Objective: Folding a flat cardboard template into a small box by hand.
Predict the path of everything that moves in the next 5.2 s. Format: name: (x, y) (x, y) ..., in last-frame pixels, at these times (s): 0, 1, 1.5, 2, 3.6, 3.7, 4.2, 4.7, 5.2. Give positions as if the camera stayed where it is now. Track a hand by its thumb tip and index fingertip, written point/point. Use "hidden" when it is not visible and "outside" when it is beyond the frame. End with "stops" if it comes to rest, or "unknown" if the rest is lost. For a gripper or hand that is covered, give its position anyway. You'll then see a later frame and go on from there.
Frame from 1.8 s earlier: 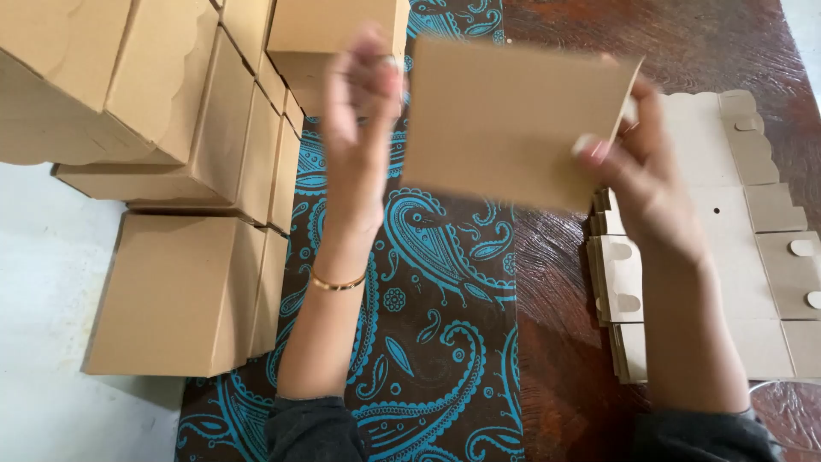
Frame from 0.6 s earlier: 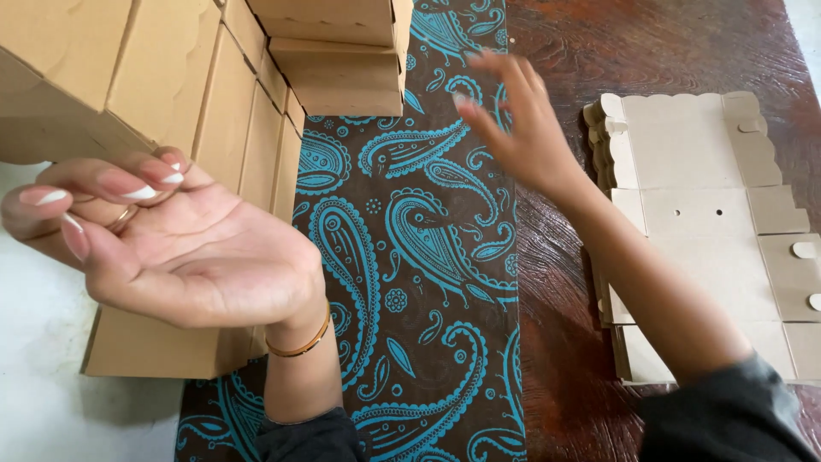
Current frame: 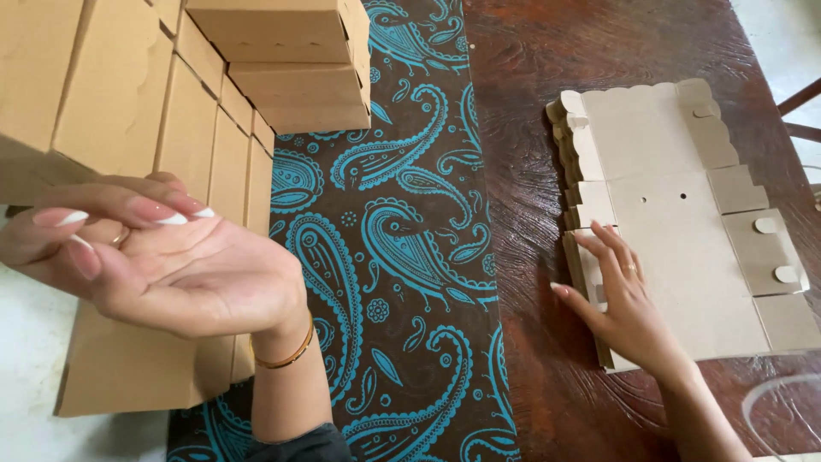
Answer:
left hand: (71, 250)/(82, 221) (460, 249)/(480, 233) outside (522, 431)/(566, 449) unknown
right hand: (560, 291)/(575, 239) (616, 360)/(631, 306) (612, 358)/(630, 308) (608, 352)/(628, 301) (601, 353)/(622, 305) (599, 352)/(618, 305) (597, 358)/(618, 310) (616, 356)/(627, 309) (618, 371)/(633, 319)

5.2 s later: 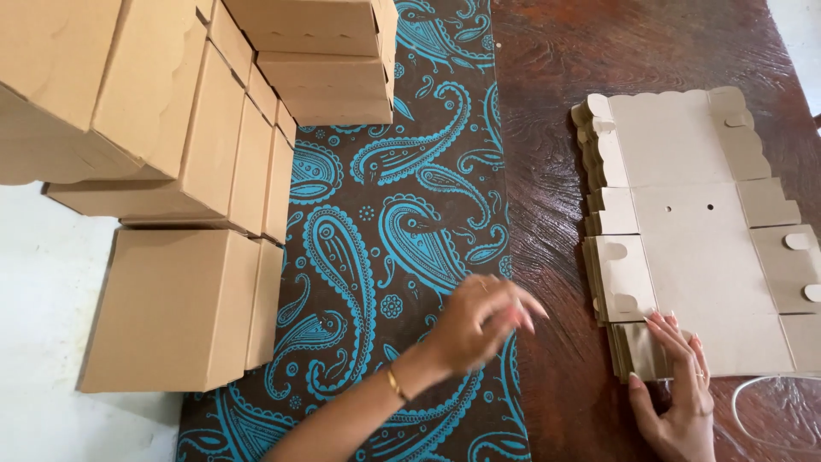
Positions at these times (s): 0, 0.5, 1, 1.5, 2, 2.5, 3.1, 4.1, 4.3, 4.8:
scalloped cardboard box template: (694, 228) (695, 228) (697, 229) (719, 217) (702, 231) (701, 230) (698, 229) (696, 229) (689, 228) (696, 228)
left hand: (524, 319)/(541, 325) (512, 284)/(512, 290) (514, 287)/(513, 290) (514, 286)/(513, 290) (568, 360)/(586, 318) (615, 354)/(629, 302) (601, 345)/(628, 306) (595, 347)/(610, 317) (597, 350)/(614, 315) (596, 350)/(623, 312)
right hand: (634, 378)/(652, 327) (673, 375)/(698, 330) (677, 379)/(675, 323) (818, 352)/(815, 337) (697, 364)/(686, 302) (725, 356)/(701, 300) (709, 365)/(681, 304) (685, 355)/(667, 305) (685, 356)/(665, 307) (709, 337)/(703, 304)

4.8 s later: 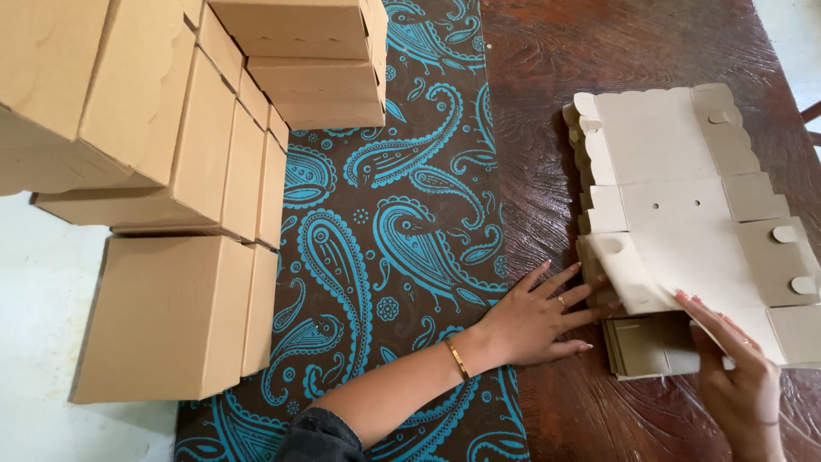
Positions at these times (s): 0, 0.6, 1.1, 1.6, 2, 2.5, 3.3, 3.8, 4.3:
scalloped cardboard box template: (682, 225) (740, 219) (483, 208) (472, 203) (467, 201) (465, 200) (466, 198) (467, 198) (466, 190)
left hand: (588, 348)/(613, 309) (584, 317)/(607, 272) (428, 241)/(421, 228) (448, 329)/(454, 288) (412, 277)/(407, 245) (416, 279)/(423, 246) (437, 292)/(424, 245) (402, 282)/(411, 246) (416, 286)/(413, 235)
right hand: (698, 332)/(691, 299) (707, 327)/(701, 295) (512, 325)/(486, 305) (494, 301)/(491, 289) (531, 266)/(533, 254) (514, 276)/(511, 255) (494, 296)/(500, 246) (510, 287)/(513, 252) (511, 281)/(526, 234)

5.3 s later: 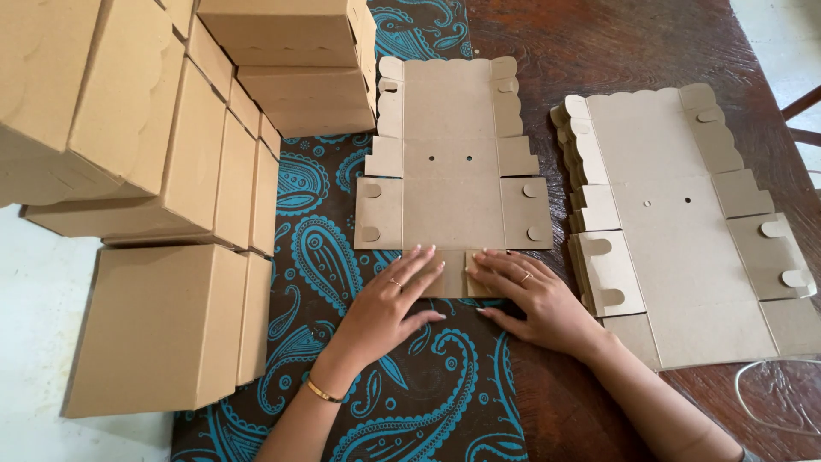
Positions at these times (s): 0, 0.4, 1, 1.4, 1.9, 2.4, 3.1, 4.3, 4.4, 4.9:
scalloped cardboard box template: (450, 180) (450, 180) (452, 198) (452, 198) (452, 198) (452, 198) (461, 206) (455, 213) stops
left hand: (441, 315)/(443, 267) (427, 294)/(430, 263) (429, 296)/(422, 272) (429, 298)/(391, 230) (436, 308)/(430, 249) (448, 330)/(438, 260) (437, 308)/(442, 290) (434, 298)/(396, 228) (430, 297)/(411, 236) (448, 334)/(428, 271)
right hand: (481, 305)/(474, 276) (497, 289)/(484, 265) (486, 292)/(491, 270) (487, 296)/(509, 231) (491, 294)/(494, 235) (475, 333)/(473, 261) (494, 299)/(494, 297) (496, 280)/(522, 210) (495, 281)/(514, 214) (490, 332)/(483, 248)

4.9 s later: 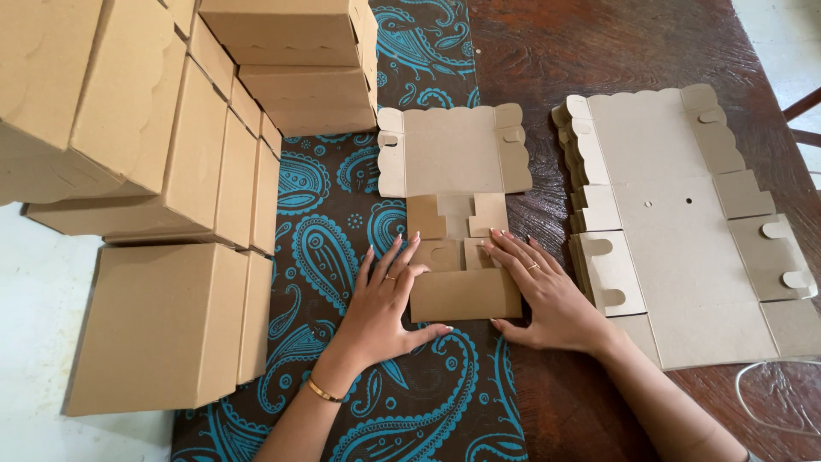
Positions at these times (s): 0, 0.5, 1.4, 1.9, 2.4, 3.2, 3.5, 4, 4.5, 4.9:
scalloped cardboard box template: (458, 217) (459, 222) (460, 232) (460, 232) (464, 236) (464, 252) (464, 250) (463, 250) (464, 249) (461, 259)
left hand: (449, 334)/(429, 270) (431, 326)/(424, 269) (422, 282)/(403, 252) (435, 301)/(407, 234) (439, 309)/(413, 237) (449, 320)/(419, 251) (432, 293)/(411, 247) (426, 288)/(407, 232) (451, 326)/(411, 236) (425, 309)/(411, 261)
right hand: (491, 332)/(484, 248) (487, 330)/(491, 254) (501, 270)/(523, 233) (496, 283)/(518, 216) (489, 304)/(518, 214) (494, 293)/(511, 255) (497, 284)/(525, 222) (497, 282)/(510, 224) (482, 340)/(500, 228) (492, 311)/(489, 256)

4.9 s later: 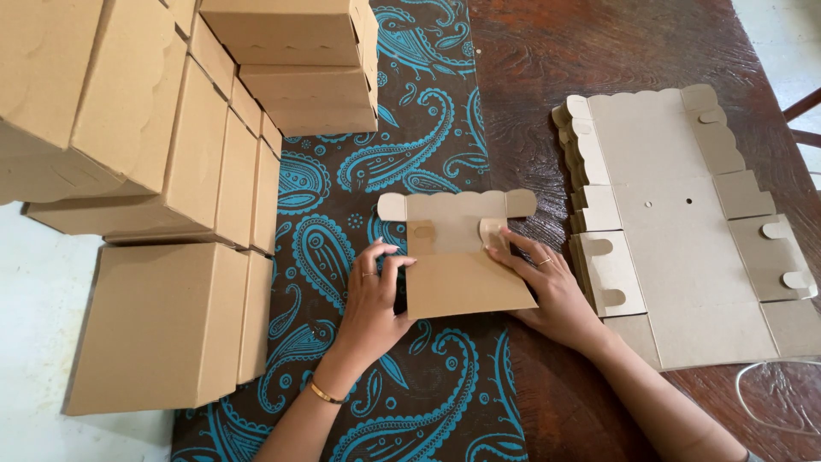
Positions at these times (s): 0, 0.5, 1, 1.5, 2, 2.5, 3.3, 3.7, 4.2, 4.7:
scalloped cardboard box template: (462, 259) (469, 293) (467, 302) (459, 247) (461, 245) (467, 265) (479, 285) (464, 279) (467, 250) (469, 223)
left hand: (425, 309)/(411, 261) (443, 323)/(429, 257) (445, 327)/(449, 275) (422, 281)/(394, 234) (436, 305)/(420, 237) (420, 292)/(427, 282) (437, 295)/(426, 294) (414, 273)/(403, 258) (458, 401)/(459, 268) (474, 357)/(456, 268)
right hand: (493, 311)/(490, 256) (498, 349)/(491, 302) (506, 357)/(483, 290) (505, 275)/(521, 235) (484, 306)/(499, 232) (508, 286)/(504, 267) (545, 262)/(535, 266) (501, 291)/(515, 248) (513, 281)/(519, 231) (498, 290)/(502, 254)

